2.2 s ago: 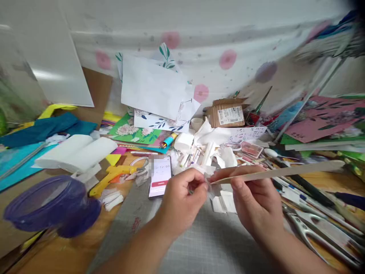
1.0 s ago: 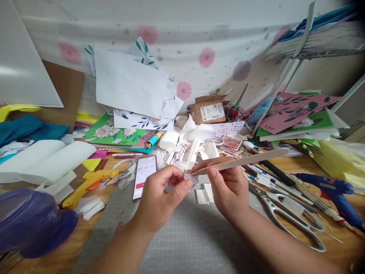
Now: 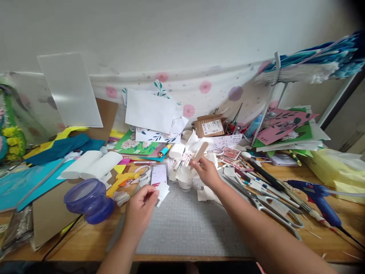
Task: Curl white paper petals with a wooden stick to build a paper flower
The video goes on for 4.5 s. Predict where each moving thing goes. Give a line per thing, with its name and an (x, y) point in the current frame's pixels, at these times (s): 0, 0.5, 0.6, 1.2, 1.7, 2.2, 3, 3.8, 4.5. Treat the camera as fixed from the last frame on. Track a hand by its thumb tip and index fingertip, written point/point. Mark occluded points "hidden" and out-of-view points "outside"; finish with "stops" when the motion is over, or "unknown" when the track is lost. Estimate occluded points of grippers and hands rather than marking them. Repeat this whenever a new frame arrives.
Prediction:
flat wooden stick: (199, 155) (193, 168) (191, 172) (190, 152) (194, 153) (192, 152) (195, 155) (215, 149) (216, 154)
white paper petal: (163, 192) (176, 197) (177, 201) (161, 194) (162, 172) (170, 167) (170, 167) (171, 167) (193, 183)
left hand: (160, 191)/(157, 197) (171, 198)/(171, 203) (175, 199)/(174, 206) (159, 192)/(155, 196) (161, 174)/(155, 171) (169, 166)/(166, 165) (166, 163)/(166, 163) (167, 166)/(164, 163) (186, 179)/(188, 179)
right hand: (190, 161)/(190, 155) (181, 181)/(178, 180) (177, 186)/(176, 186) (184, 156)/(186, 153) (188, 159)/(189, 155) (185, 159)/(184, 155) (188, 160)/(190, 155) (204, 157)/(205, 158) (208, 164)/(204, 165)

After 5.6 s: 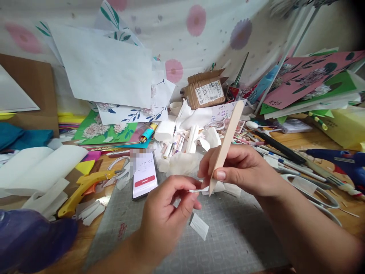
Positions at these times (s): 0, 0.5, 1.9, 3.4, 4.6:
flat wooden stick: (226, 146) (231, 146) (225, 140) (257, 138) (243, 145)
white paper petal: (197, 190) (198, 189) (193, 182) (194, 188) (194, 187)
left hand: (193, 191)/(196, 194) (192, 189)/(198, 191) (193, 184)/(191, 175) (178, 190)/(176, 195) (186, 186)/(191, 192)
right hand: (212, 176)/(210, 181) (222, 178)/(214, 179) (213, 160)/(205, 166) (221, 166)/(217, 171) (217, 169)/(211, 171)

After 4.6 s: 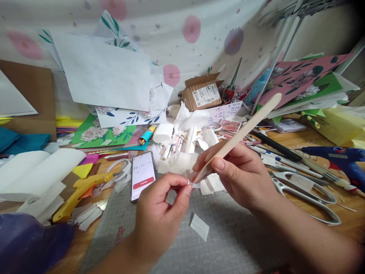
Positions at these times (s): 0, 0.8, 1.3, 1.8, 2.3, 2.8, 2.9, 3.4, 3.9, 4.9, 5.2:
flat wooden stick: (238, 138) (244, 138) (245, 139) (253, 143) (240, 133) (233, 137) (230, 135) (237, 145) (230, 133) (234, 136) (232, 140)
white paper petal: (192, 183) (191, 180) (190, 180) (189, 179) (185, 176) (186, 176) (186, 174) (180, 170) (180, 168) (176, 167) (178, 171)
left hand: (185, 184)/(190, 190) (183, 184)/(189, 190) (183, 184)/(189, 190) (182, 186)/(187, 192) (180, 181)/(183, 185) (186, 180)/(184, 184) (185, 179)/(183, 183) (177, 170)/(176, 178) (176, 173)/(176, 179) (172, 167)/(173, 172) (175, 172)/(177, 179)
right hand: (214, 163)/(209, 165) (212, 166)/(206, 170) (209, 167)/(205, 173) (206, 171)/(202, 177) (209, 157)/(205, 162) (205, 159)/(201, 161) (207, 154)/(205, 157) (205, 166)/(199, 165) (207, 146)/(207, 151) (203, 155)/(198, 150) (199, 160)/(194, 156)

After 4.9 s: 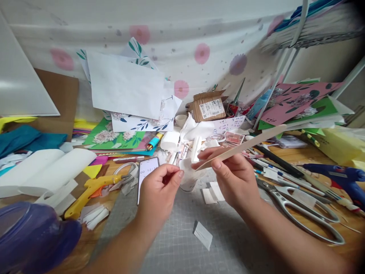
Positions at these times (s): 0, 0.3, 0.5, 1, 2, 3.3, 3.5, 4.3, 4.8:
flat wooden stick: (240, 148) (239, 151) (236, 150) (241, 144) (252, 149) (274, 169) (272, 165) (261, 158) (263, 159)
white paper petal: (185, 172) (189, 175) (191, 175) (180, 167) (184, 171) (190, 177) (189, 179) (184, 181) (183, 180)
left hand: (182, 172)/(182, 177) (185, 176)/(187, 184) (187, 178)/(188, 185) (175, 168)/(174, 176) (176, 173)/(176, 182) (190, 181)/(187, 172) (194, 185)/(188, 169) (191, 184)/(190, 186) (192, 182)/(192, 185)
right hand: (213, 162)/(209, 158) (210, 167)/(206, 163) (209, 165)/(207, 163) (212, 152)/(208, 153) (219, 160)/(215, 162) (213, 182)/(212, 177) (214, 180)/(213, 174) (226, 177)/(224, 170) (224, 178)/(223, 172)

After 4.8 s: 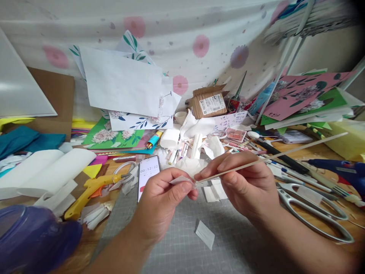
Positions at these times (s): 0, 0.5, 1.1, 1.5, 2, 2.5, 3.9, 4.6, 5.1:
flat wooden stick: (270, 158) (269, 158) (268, 158) (268, 157) (271, 158) (266, 156) (264, 157) (244, 158) (222, 144)
white paper petal: (182, 180) (183, 181) (183, 182) (184, 182) (184, 182) (183, 182) (184, 179) (191, 180) (192, 163)
left hand: (192, 182)/(192, 185) (193, 184)/(194, 190) (194, 184)/(195, 190) (194, 185)/(195, 191) (194, 185)/(194, 192) (194, 185)/(195, 194) (191, 181)/(186, 190) (185, 179)/(188, 184) (165, 163)/(166, 167)
right hand: (226, 178)/(225, 172) (223, 181)/(222, 173) (223, 180)/(219, 173) (224, 180)/(221, 173) (223, 179)/(220, 174) (224, 180)/(220, 173) (217, 180)/(214, 180) (203, 174)/(199, 178) (205, 155)/(206, 160)

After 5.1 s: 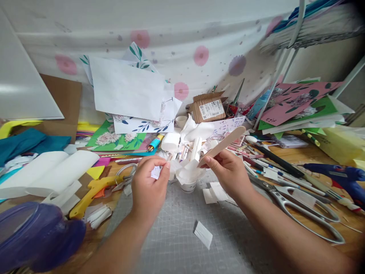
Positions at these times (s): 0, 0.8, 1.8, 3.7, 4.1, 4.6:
flat wooden stick: (220, 148) (207, 154) (224, 147) hidden (198, 159) (236, 139)
left hand: (167, 165)/(167, 168) (186, 177)/(191, 179) (159, 172)/(167, 171) (172, 162)/(176, 164) (178, 170)/(182, 172) (207, 218)/(214, 218)
right hand: (203, 158)/(204, 162) (197, 162)/(194, 166) (208, 156)/(206, 157) unknown

